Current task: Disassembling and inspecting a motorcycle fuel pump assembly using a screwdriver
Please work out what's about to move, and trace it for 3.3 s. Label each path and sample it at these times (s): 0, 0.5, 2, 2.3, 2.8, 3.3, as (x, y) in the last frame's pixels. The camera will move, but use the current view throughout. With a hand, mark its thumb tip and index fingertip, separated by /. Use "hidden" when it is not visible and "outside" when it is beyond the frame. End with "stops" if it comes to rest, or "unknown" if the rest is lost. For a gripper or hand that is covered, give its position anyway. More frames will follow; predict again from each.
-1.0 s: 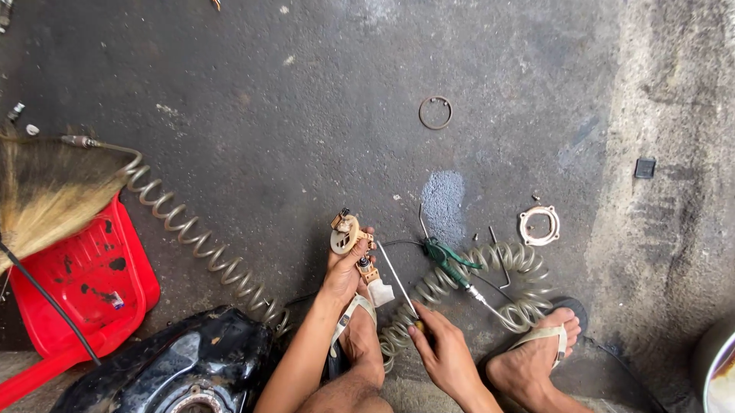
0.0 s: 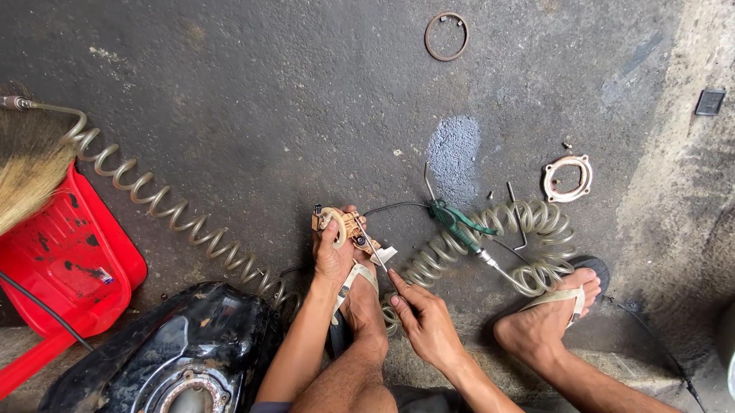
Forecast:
beige fuel pump assembly: (350, 232) (350, 233) (351, 216) (359, 206) stops
yellow-handled screwdriver: (389, 275) (397, 289) (406, 275) stops
left hand: (336, 225)/(343, 211) (337, 227)/(344, 216) (329, 212)/(341, 190) (342, 205)/(343, 191) (346, 206)/(346, 197) (357, 211)/(330, 192)
right hand: (392, 300)/(390, 272) (403, 296)/(389, 273) (407, 305)/(411, 270) (415, 298)/(411, 272) (412, 296)/(410, 272) (410, 298)/(404, 268)

